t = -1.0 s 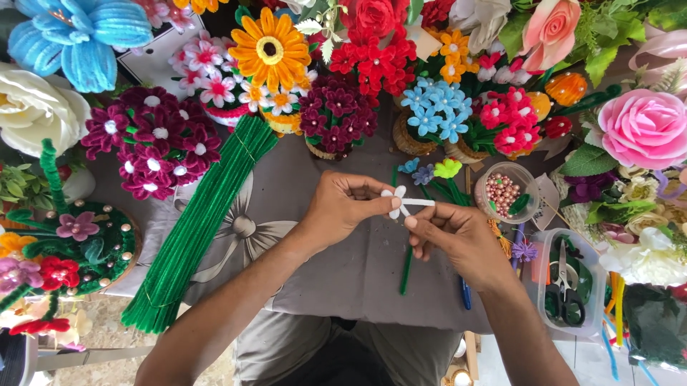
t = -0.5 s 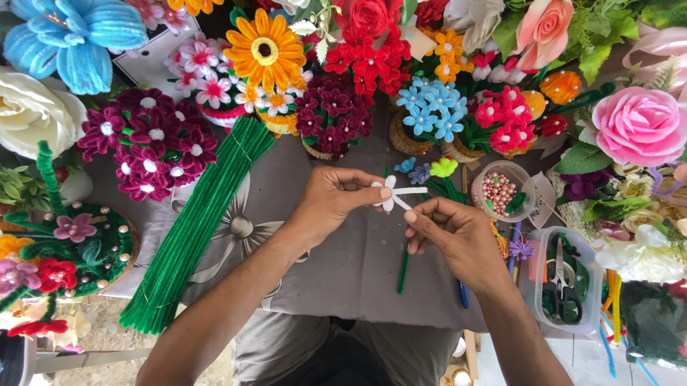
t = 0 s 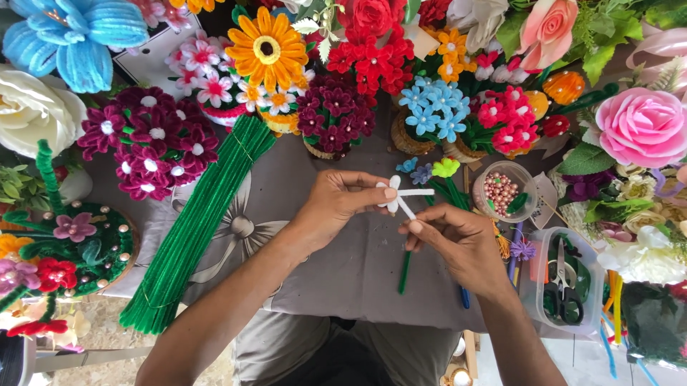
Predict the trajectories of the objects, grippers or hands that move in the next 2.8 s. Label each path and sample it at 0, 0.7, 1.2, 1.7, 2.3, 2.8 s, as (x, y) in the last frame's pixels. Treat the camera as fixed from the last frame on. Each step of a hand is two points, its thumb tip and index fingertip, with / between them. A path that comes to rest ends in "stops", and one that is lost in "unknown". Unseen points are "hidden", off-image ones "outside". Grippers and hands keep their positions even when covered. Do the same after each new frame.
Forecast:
small white pipe-cleaner flower: (396, 194) (402, 207) (402, 207) (398, 205) (399, 209) (397, 213)
left hand: (394, 196)/(393, 185) (401, 212)/(401, 199) (408, 208)/(405, 199) (402, 212)/(399, 202) (399, 212)/(399, 201) (395, 213)/(399, 207)
right hand: (411, 226)/(405, 222) (422, 208)/(419, 202) (417, 207)/(416, 204) (412, 208)/(410, 200) (409, 213)/(407, 205) (413, 223)/(411, 206)

